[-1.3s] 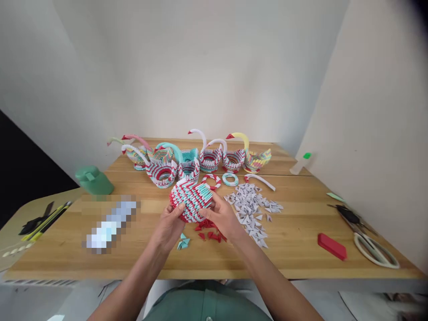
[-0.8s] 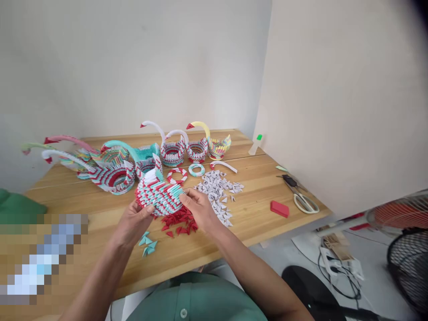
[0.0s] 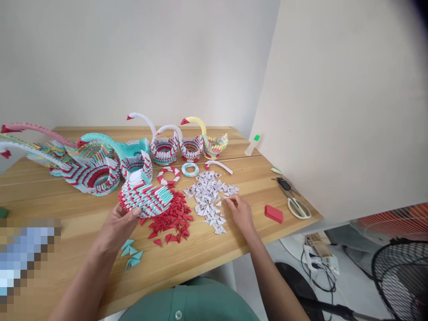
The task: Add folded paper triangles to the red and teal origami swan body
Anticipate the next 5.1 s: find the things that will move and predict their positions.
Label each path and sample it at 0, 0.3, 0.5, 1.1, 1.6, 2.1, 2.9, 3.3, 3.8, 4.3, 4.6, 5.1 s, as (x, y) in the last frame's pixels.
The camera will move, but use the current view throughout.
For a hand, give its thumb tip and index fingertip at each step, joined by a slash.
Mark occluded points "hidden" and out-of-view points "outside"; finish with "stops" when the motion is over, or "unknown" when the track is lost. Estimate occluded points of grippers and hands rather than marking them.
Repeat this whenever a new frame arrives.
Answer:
red and teal origami swan body: (144, 197) (145, 198) (144, 199) (148, 200) (149, 208) (147, 207) (148, 208) (149, 208) (146, 204) (146, 205) (147, 204) (148, 202)
white folded paper triangle: (226, 199) (224, 198) (219, 197) (192, 206) (180, 206) (176, 211) (175, 210) (176, 211) (175, 200) (171, 202) (171, 203) (168, 205)
left hand: (141, 206)/(143, 192) (140, 208)/(143, 195) (140, 208)/(143, 196) (142, 213)/(146, 202) (138, 215)/(148, 204) (137, 216)/(147, 201) (139, 215)/(148, 201) (141, 215)/(149, 201) (138, 209)/(145, 197) (136, 208)/(143, 197) (147, 212)/(149, 200) (148, 212)/(149, 199)
right hand: (226, 198)/(227, 201) (226, 197)/(225, 193) (221, 198)/(219, 193) (190, 208)/(188, 204) (183, 207)/(180, 203) (180, 212)/(176, 207) (177, 212)/(175, 207) (177, 212)/(175, 209) (181, 196)/(175, 193) (172, 200)/(170, 206) (169, 203)/(172, 207) (166, 205)/(171, 209)

